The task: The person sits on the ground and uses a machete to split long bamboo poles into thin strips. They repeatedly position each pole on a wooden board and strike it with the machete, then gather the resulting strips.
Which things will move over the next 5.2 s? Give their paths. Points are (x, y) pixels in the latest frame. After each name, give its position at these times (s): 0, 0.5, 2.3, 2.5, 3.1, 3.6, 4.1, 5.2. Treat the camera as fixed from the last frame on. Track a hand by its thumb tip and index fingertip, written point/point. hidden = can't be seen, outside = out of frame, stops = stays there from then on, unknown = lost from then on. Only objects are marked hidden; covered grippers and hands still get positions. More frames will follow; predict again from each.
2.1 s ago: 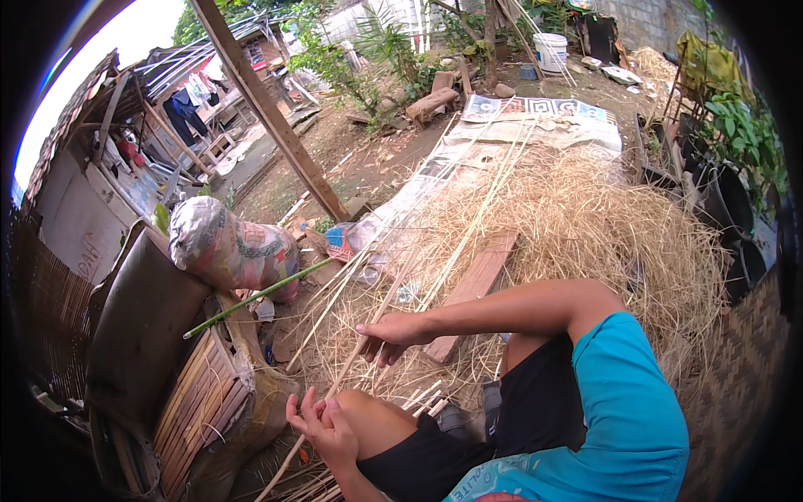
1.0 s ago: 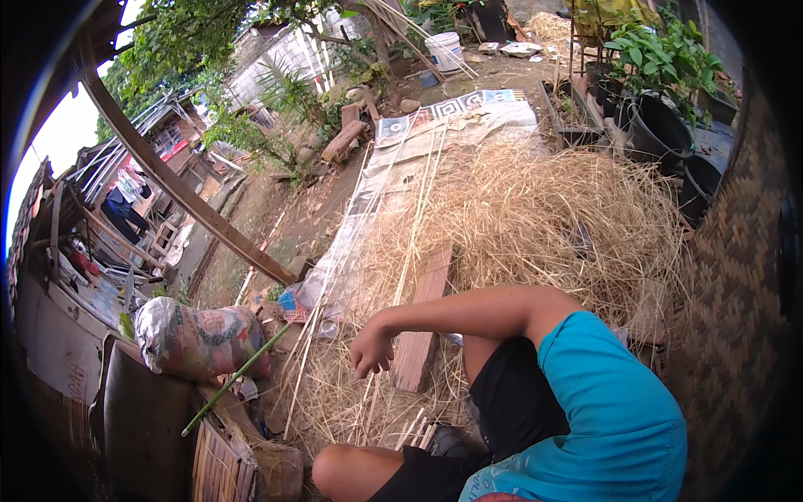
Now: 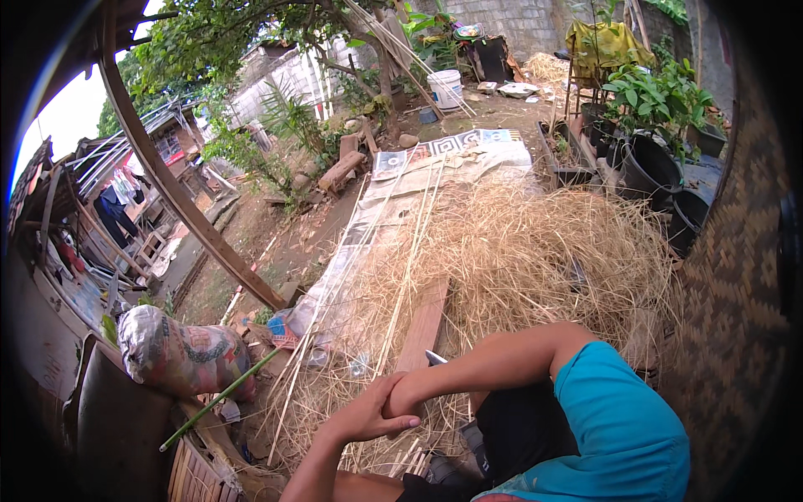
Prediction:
left hand: (419, 423)/(403, 372) (410, 428)/(405, 387) (406, 436)/(394, 391) (404, 436)/(393, 390) (406, 434)/(394, 389) (406, 432)/(396, 388) (407, 432)/(396, 388) (367, 412)/(358, 381)

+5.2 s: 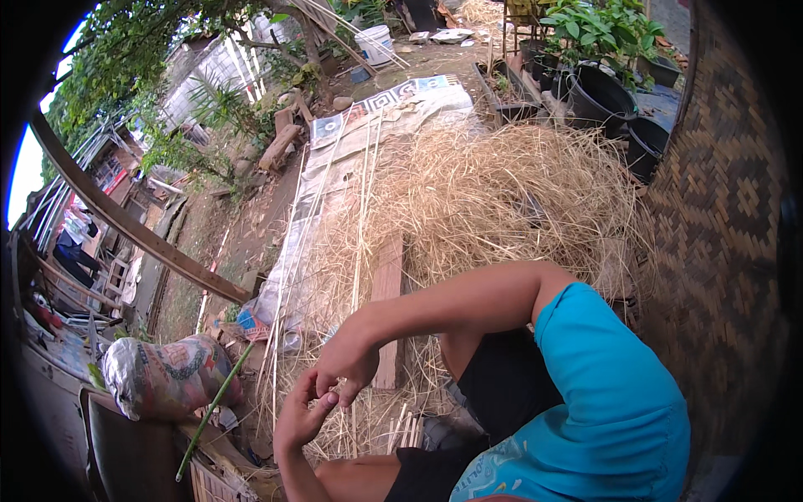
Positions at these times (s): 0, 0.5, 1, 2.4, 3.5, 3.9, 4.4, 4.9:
machete: (408, 327) (408, 327) (419, 329) (361, 329) (361, 337) (370, 395) (388, 348) (379, 332)
long bamboo strip with dark back: (360, 245) (360, 245) (356, 268) (405, 270) (407, 264) (410, 263) (408, 272) (386, 299)
left hand: (339, 398)/(324, 368) (320, 398)/(313, 392) (359, 373)/(354, 371) (394, 285)/(395, 289) (392, 275)/(397, 283) (399, 270)/(403, 281) (390, 301)/(390, 303) (394, 412)/(401, 420)
right hand: (349, 407)/(340, 393) (416, 308)/(417, 296) (459, 350)/(460, 331) (419, 359)/(422, 356) (419, 379)/(419, 377) (430, 388)/(426, 392) (427, 364)/(432, 356) (425, 333)/(423, 323)

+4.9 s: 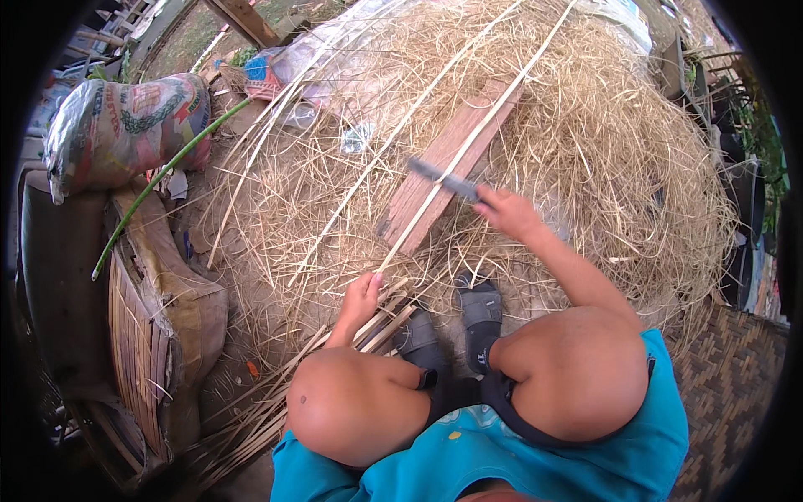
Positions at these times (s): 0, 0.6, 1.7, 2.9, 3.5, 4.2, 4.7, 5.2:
machete: (454, 184) (406, 256) (413, 245) (407, 256) (485, 146) (480, 166) (504, 142) (515, 130)
long bamboo strip with dark back: (470, 141) (471, 131) (482, 126) (473, 135) (442, 179) (471, 155) (469, 142) (454, 160)
left hand: (380, 275)/(380, 286) (368, 276)/(357, 287) (377, 271)/(366, 278) (353, 302)/(350, 311) (329, 331)/(327, 340) (365, 288)/(355, 293) (353, 298)/(351, 308) (339, 318)/(334, 325)
right hand: (480, 209)/(482, 194) (473, 199)/(473, 187) (450, 255)/(446, 229) (453, 251)/(451, 227) (499, 172)/(501, 163) (499, 196)/(499, 178) (518, 171)/(521, 159) (523, 157)/(525, 155)

